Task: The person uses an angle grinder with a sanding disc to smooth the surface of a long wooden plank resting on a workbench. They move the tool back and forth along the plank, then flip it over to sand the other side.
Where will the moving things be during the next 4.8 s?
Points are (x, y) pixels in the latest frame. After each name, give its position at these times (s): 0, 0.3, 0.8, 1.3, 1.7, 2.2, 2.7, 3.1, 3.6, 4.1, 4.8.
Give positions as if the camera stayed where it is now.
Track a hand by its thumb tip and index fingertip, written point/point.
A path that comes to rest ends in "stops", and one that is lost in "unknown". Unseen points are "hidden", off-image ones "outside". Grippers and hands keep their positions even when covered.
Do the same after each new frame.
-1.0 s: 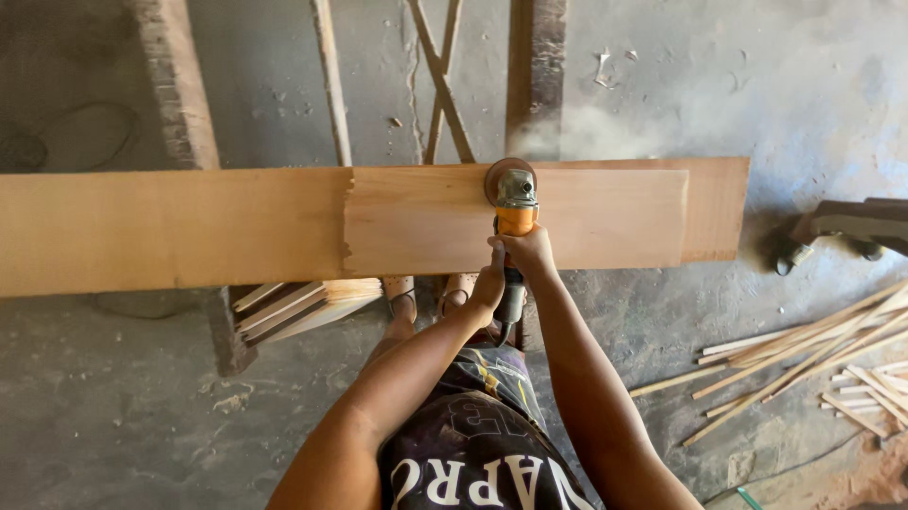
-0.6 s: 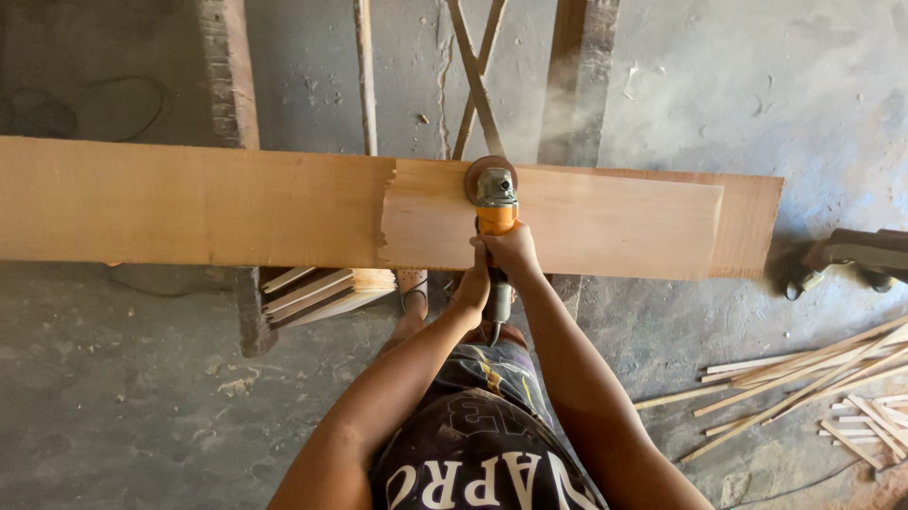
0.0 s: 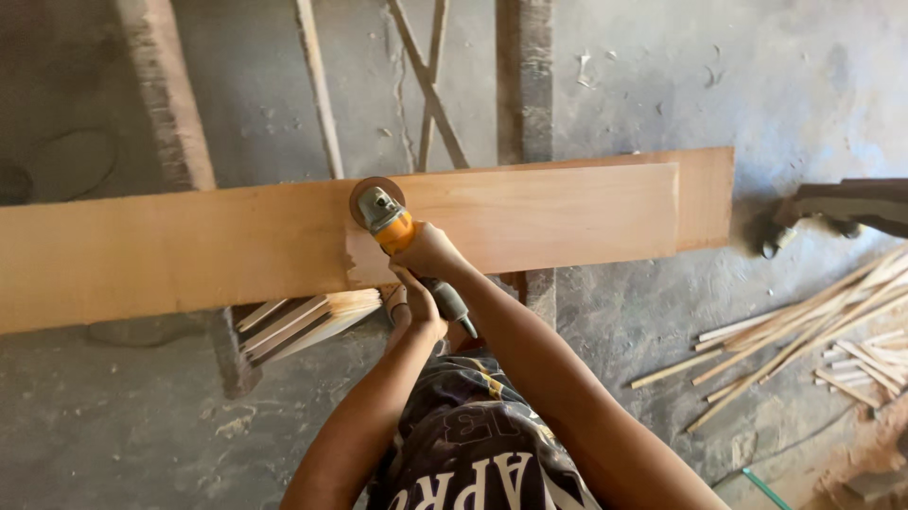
orange and black angle grinder: (402, 241) (472, 237) (584, 222) (571, 220) (485, 224) (380, 234) (479, 227) (570, 224) (540, 239) (450, 263) (522, 293)
left hand: (394, 267)/(434, 268) (459, 261)/(490, 267) (569, 237)/(587, 267) (553, 233)/(572, 272) (467, 243)/(502, 268) (372, 261)/(411, 265) (463, 248)/(478, 251) (551, 239)/(570, 273) (521, 258)/(541, 281) (448, 287)/(475, 293) (493, 306)/(518, 323)
right hand: (395, 262)/(406, 242) (465, 254)/(476, 238) (569, 235)/(575, 229) (551, 229)/(558, 226) (463, 240)/(473, 230) (373, 257)/(384, 245) (467, 239)/(476, 231) (555, 235)/(560, 230) (523, 250)/(532, 246) (455, 283)/(465, 267) (511, 302)/(519, 288)

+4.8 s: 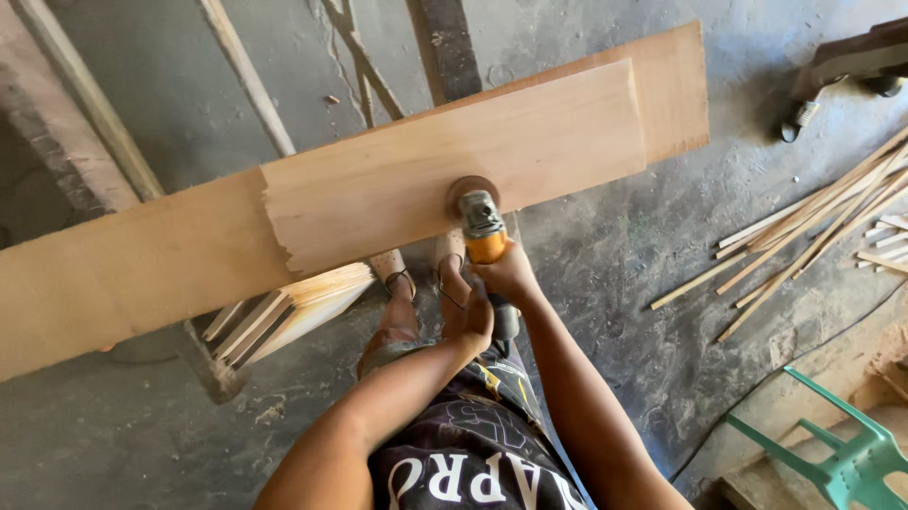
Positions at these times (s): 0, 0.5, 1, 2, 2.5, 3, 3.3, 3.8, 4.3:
orange and black angle grinder: (488, 252) (427, 264) (519, 240) (411, 256) (571, 228) (572, 214) (452, 208) (621, 210) (641, 267)
left hand: (463, 271)/(496, 282) (424, 287)/(463, 293) (498, 259)/(523, 278) (411, 279)/(441, 278) (545, 246)/(565, 268) (551, 231)/(569, 264) (473, 232)/(501, 250) (548, 246)/(533, 246) (434, 174)/(415, 112)
right hand: (472, 267)/(480, 249) (426, 284)/(438, 257) (497, 257)/(503, 245) (401, 282)/(410, 254) (558, 239)/(562, 230) (555, 225)/(559, 218) (455, 227)/(463, 210) (606, 212)/(610, 201) (622, 267)/(629, 255)

